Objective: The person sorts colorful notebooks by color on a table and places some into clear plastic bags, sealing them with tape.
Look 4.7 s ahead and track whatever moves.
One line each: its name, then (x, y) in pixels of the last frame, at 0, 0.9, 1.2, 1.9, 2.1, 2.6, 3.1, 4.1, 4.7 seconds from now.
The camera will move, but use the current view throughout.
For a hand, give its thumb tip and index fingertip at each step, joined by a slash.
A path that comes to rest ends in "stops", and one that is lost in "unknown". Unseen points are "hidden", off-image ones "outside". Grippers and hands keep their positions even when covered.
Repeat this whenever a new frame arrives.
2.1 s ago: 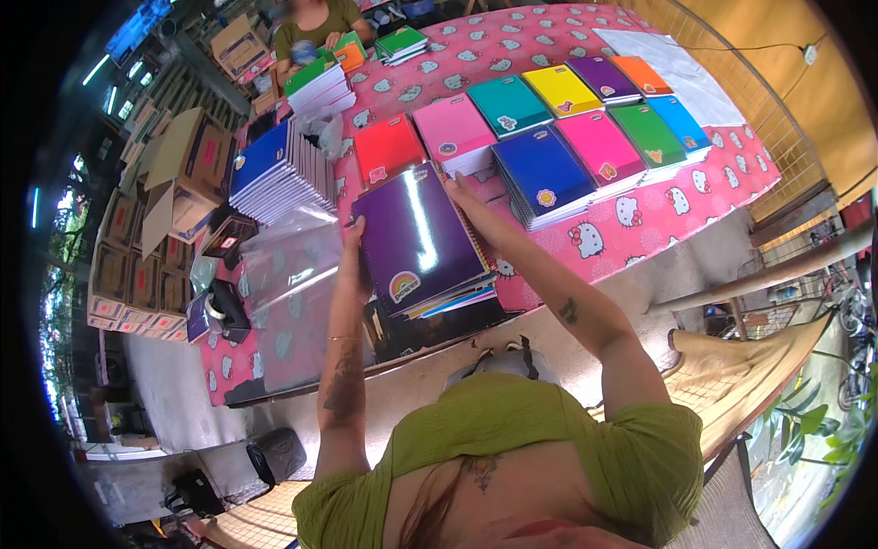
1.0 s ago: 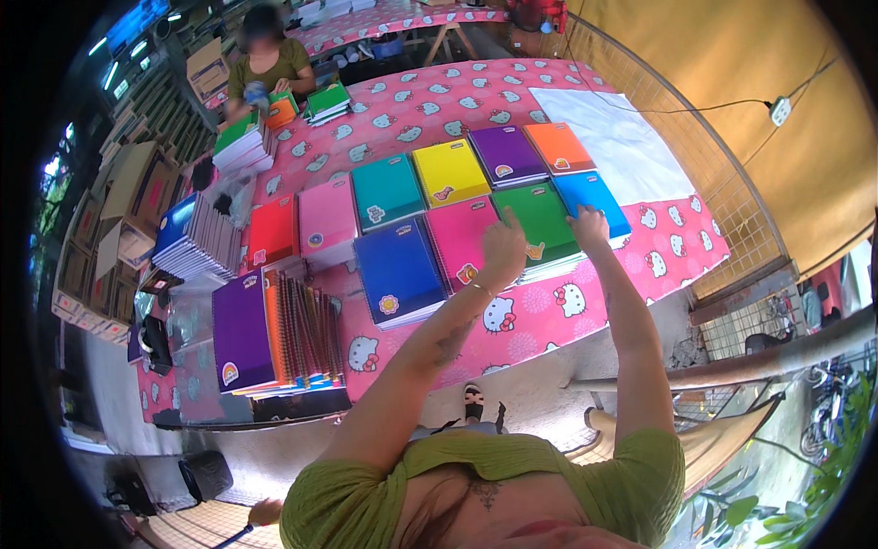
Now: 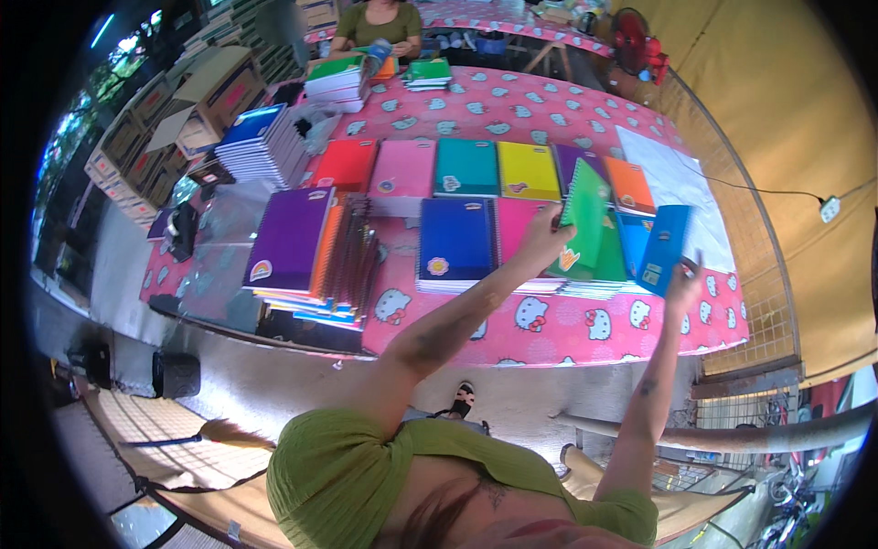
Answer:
green spiral notebook: (583, 220) (239, 233) (239, 233) (239, 233) (239, 233) (239, 233) hidden hidden hidden
light blue spiral notebook: (664, 250) (347, 209) (347, 209) (347, 209) (347, 209) hidden hidden hidden hidden
dark blue spiral notebook: (457, 240) (457, 240) (458, 248) (273, 278) stops
hot pink spiral notebook: (521, 229) (521, 229) (535, 238) (350, 246) (350, 246) hidden hidden hidden hidden
red spiral notebook: (346, 165) (346, 165) (346, 165) (346, 165) (346, 165) (223, 115) (282, 225) stops
light pink spiral notebook: (405, 169) (405, 169) (405, 169) (405, 169) (405, 169) (327, 210) (343, 221) (329, 228) (329, 228)
teal spiral notebook: (466, 167) (466, 167) (466, 167) (466, 167) (466, 167) (466, 167) (466, 167) (473, 163) (183, 133)
yellow spiral notebook: (528, 170) (528, 170) (528, 170) (528, 170) (528, 170) (528, 170) (528, 170) (537, 165) (352, 153)
left hand: (574, 230)/(570, 217) (398, 283)/(383, 229) (451, 287)/(461, 270) (225, 226)/(235, 197) (304, 173)/(300, 168) (226, 160)/(222, 131) (265, 206)/(267, 186) (453, 177)/(441, 173) (174, 175)/(154, 150)
right hand: (680, 267)/(699, 252) (499, 233)/(509, 219) (511, 248)/(520, 234) (402, 187)/(392, 164) (388, 196)/(382, 178) (367, 171)/(356, 158) (333, 207)/(360, 180) (520, 168)/(521, 155) (383, 167)/(374, 145)

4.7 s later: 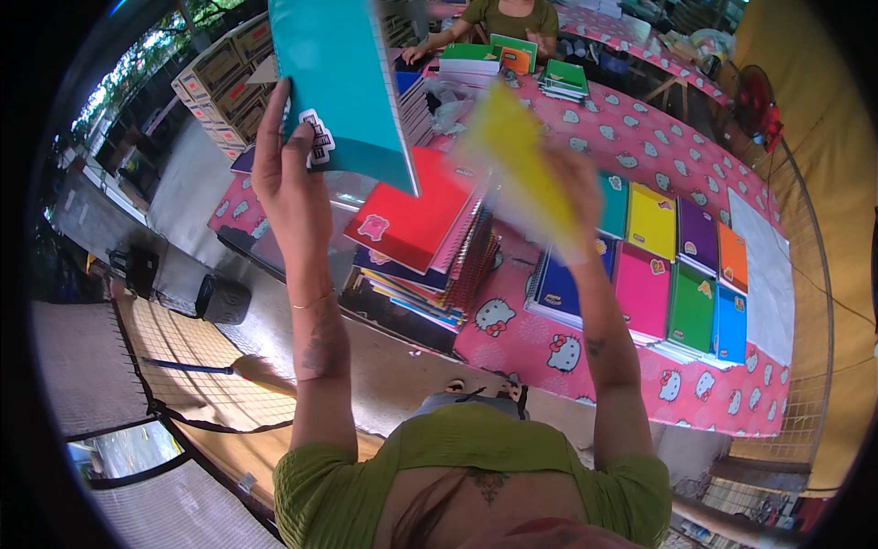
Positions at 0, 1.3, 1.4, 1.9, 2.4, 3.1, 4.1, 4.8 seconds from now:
teal spiral notebook: (340, 82) (415, 214) (415, 214) (415, 214) hidden hidden hidden hidden
yellow spiral notebook: (519, 165) (454, 231) (454, 231) (454, 231) hidden hidden hidden hidden
purple spiral notebook: (697, 235) (694, 226) (709, 225) (453, 98) (387, 215) (426, 314) stops
orange spiral notebook: (733, 257) (731, 250) (731, 250) (576, 177) (466, 229) (487, 231) hidden hidden
green spiral notebook: (691, 309) (691, 309) (691, 309) (691, 309) (691, 309) (691, 309) (375, 170) (374, 225)
light blue spiral notebook: (731, 324) (731, 324) (731, 324) (731, 324) (731, 324) (731, 324) (479, 163) (481, 203)
left hand: (313, 129)/(286, 89) (660, 229)/(650, 218) (691, 219)/(687, 218) (372, 151)/(328, 82) (382, 170)/(400, 181) (615, 326)/(633, 278) (443, 63)/(441, 52) (569, 312)/(583, 290)
right hand: (544, 189)/(543, 164) (708, 253)/(715, 245) (714, 251)/(720, 242) (572, 178)/(569, 152) (484, 215)/(492, 199) (716, 307)/(732, 303) (485, 227)/(520, 185) (658, 325)/(664, 317)

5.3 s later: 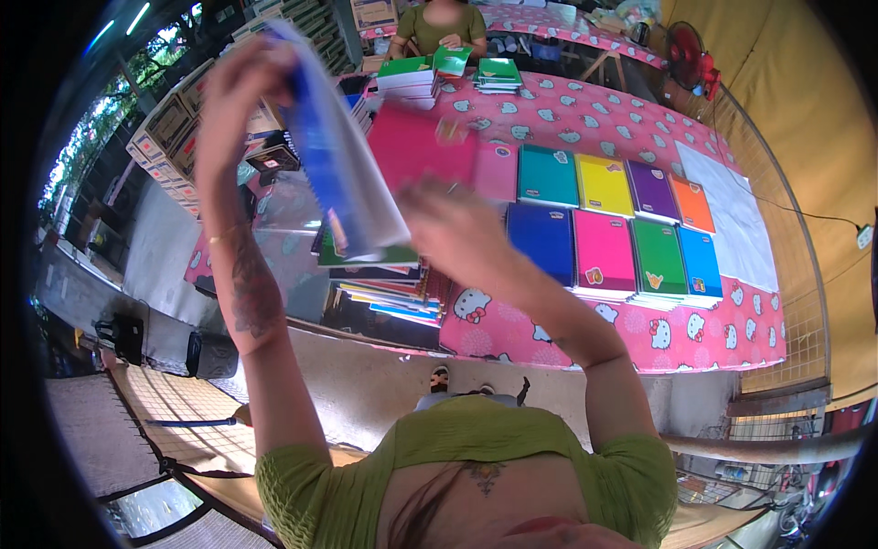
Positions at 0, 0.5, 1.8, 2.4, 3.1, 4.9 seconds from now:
dark blue spiral notebook: (329, 144) (429, 232) hidden hidden hidden hidden
hot pink spiral notebook: (423, 151) (487, 227) hidden hidden hidden hidden
teal spiral notebook: (547, 174) (547, 174) (549, 173) (558, 14) (346, 202) (346, 202)
yellow spiral notebook: (604, 184) (604, 184) (604, 184) (625, 109) (422, 196) hidden
purple spiral notebook: (653, 189) (653, 189) (653, 189) (653, 189) (653, 189) (368, 95)
orange spiral notebook: (691, 203) (691, 203) (691, 203) (691, 203) (691, 203) (372, 216)
left hand: (279, 55)/(286, 58) (377, 155)/(368, 146) (565, 201)/(546, 172) (530, 5)/outside (399, 112)/(387, 65) (286, 43)/(301, 27)
right hand: (414, 239)/(409, 206) (499, 202)/(499, 185) (603, 202)/(620, 181) (649, 116)/(655, 96) (507, 191)/(518, 161) (417, 220)/(429, 180)

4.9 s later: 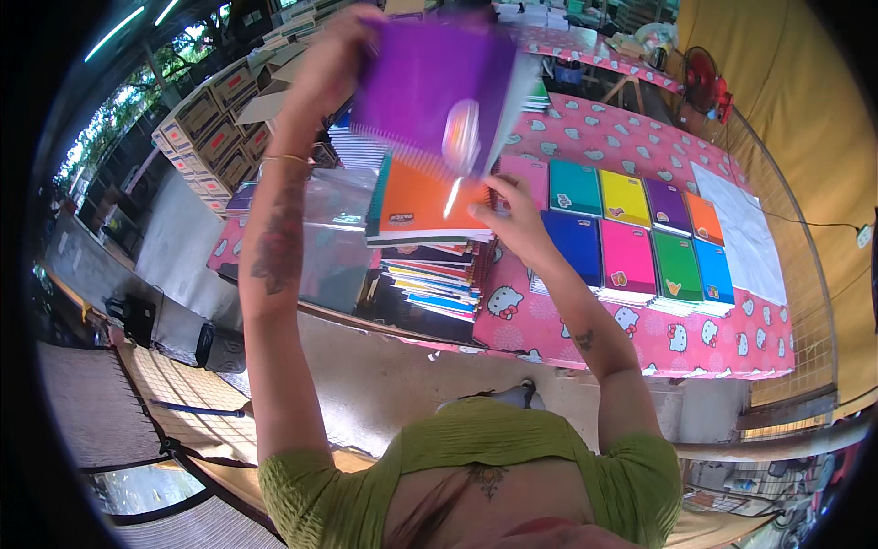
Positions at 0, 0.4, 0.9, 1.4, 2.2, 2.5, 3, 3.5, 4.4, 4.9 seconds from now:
purple spiral notebook: (434, 93) (444, 176) (430, 172) (430, 172) (430, 172) hidden hidden hidden hidden hidden
orange spiral notebook: (432, 199) (448, 220) (448, 220) (448, 220) (448, 220) hidden hidden hidden hidden hidden
green spiral notebook: (676, 266) (676, 266) (676, 266) (674, 264) (357, 83) (444, 168) (444, 168) (444, 168) (444, 168) hidden
light blue spiral notebook: (713, 272) (713, 272) (713, 272) (710, 265) (488, 130) (507, 168) (507, 168) hidden hidden hidden
dark blue spiral notebook: (572, 247) (572, 247) (572, 247) (572, 247) (572, 247) (572, 247) (594, 256) (426, 176) (450, 181) hidden
hot pink spiral notebook: (627, 257) (627, 257) (627, 257) (627, 257) (627, 257) (627, 257) (642, 259) (497, 171) (509, 181) (509, 181)
red spiral notebook: (484, 168) (484, 168) (484, 168) (484, 168) hidden hidden hidden hidden (405, 104) (428, 155)
light pink spiral notebook: (524, 178) (524, 178) (524, 178) (524, 178) (524, 178) (524, 178) (524, 178) (524, 178) (498, 67) (497, 146)
left hand: (363, 37)/(377, 25) (437, 178)/(445, 152) (591, 303)/(607, 257) (668, 298)/(682, 284) (364, 157)/(362, 106) (529, 308)/(533, 233) (555, 254)/(559, 241) (388, 213)/(394, 181) (373, 122)/(372, 115) (377, 187)/(384, 149)
right hand: (467, 210)/(477, 176) (476, 211)/(490, 172) (623, 255)/(641, 235) (692, 279)/(706, 272) (543, 152)/(535, 135) (587, 223)/(594, 207) (607, 246)/(616, 232) (527, 187)/(507, 162) (530, 112)/(527, 96) (523, 128)/(517, 123)

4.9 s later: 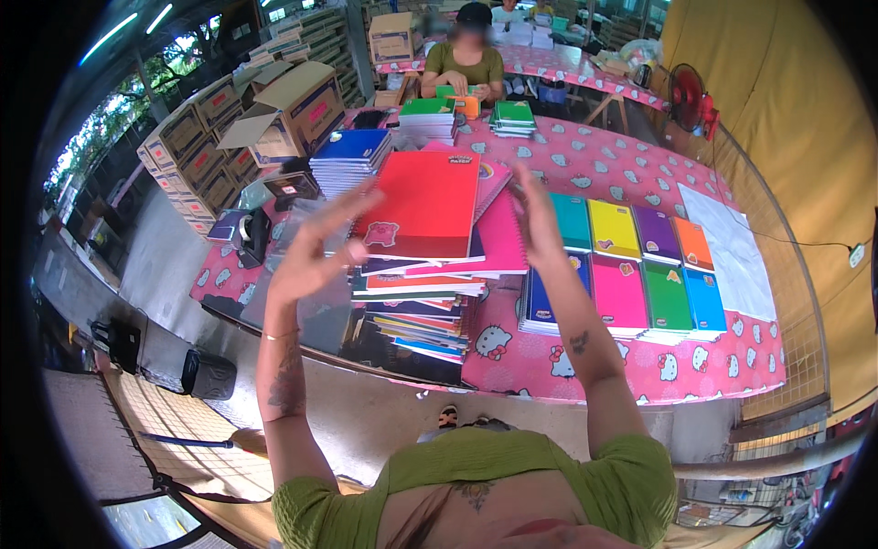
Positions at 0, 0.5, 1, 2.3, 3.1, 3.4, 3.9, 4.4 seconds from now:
red spiral notebook: (420, 205) (415, 200) (409, 199) (448, 187) hidden hidden hidden hidden
light pink spiral notebook: (491, 188) (478, 203) (474, 204) (494, 197) hidden hidden hidden hidden
teal spiral notebook: (571, 221) (571, 221) (571, 221) (588, 113) (430, 189) stops
yellow spiral notebook: (615, 228) (615, 228) (615, 228) (625, 156) (488, 200) stops
purple spiral notebook: (657, 235) (657, 235) (657, 235) (657, 235) (657, 235) (651, 230) (676, 204) (404, 96)
orange spiral notebook: (693, 244) (693, 244) (693, 244) (693, 244) (693, 244) (693, 244) (698, 223) (591, 129)
left hand: (366, 241)/(373, 196) (353, 199)/(366, 174) (374, 186)/(381, 160) (575, 159)/(550, 141) (562, 301)/(558, 268) (629, 246)/(619, 231) (647, 230)/(644, 213) (280, 157)/(246, 97)
right hand: (519, 168)/(512, 160) (485, 164)/(490, 145) (479, 173)/(486, 161) (632, 185)/(633, 167) (603, 229)/(609, 217) (634, 248)/(642, 239) (694, 229)/(693, 224) (564, 137)/(562, 110)

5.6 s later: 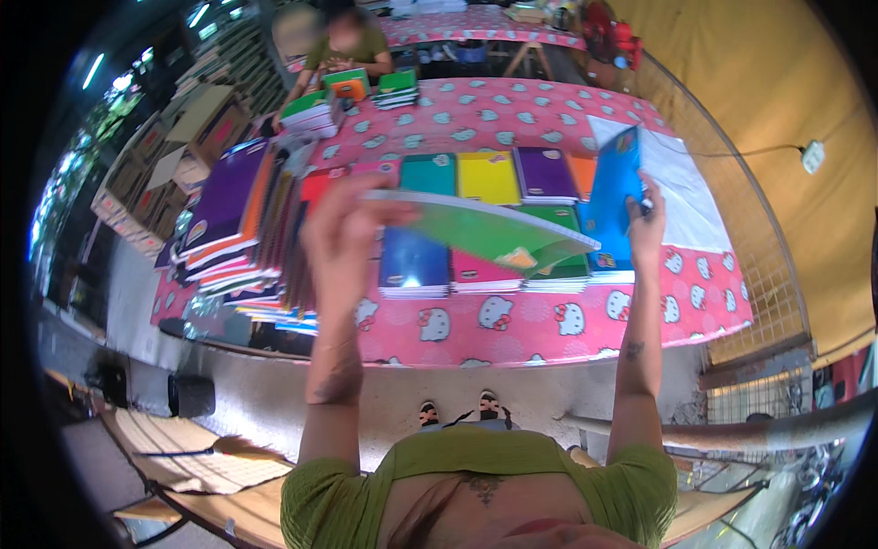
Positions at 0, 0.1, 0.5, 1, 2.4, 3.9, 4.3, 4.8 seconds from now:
green spiral notebook: (487, 231) (277, 268) (216, 187) (224, 203) (224, 203) hidden hidden hidden
light blue spiral notebook: (613, 192) (573, 141) (280, 168) (275, 170) hidden hidden hidden hidden
red spiral notebook: (321, 185) (321, 185) (321, 185) (321, 185) hidden (214, 191) (263, 181) (226, 199)
light pink spiral notebook: (373, 172) (373, 172) (373, 172) (373, 172) (373, 172) (269, 168) hidden hidden
left hand: (375, 208)/(377, 187) (185, 243)/(194, 211) (189, 135)/(192, 120) (404, 297)/(405, 265) (269, 238)/(269, 234) (161, 206)/(177, 171) (269, 297)/(221, 268) (257, 293)/(211, 270)
right hand: (627, 203)/(640, 172) (599, 170)/(619, 129) (267, 184)/(276, 145) (494, 282)/(493, 258) (377, 200)/(384, 194) (271, 124)/(277, 104) (289, 94)/(257, 123) (297, 110)/(273, 137)

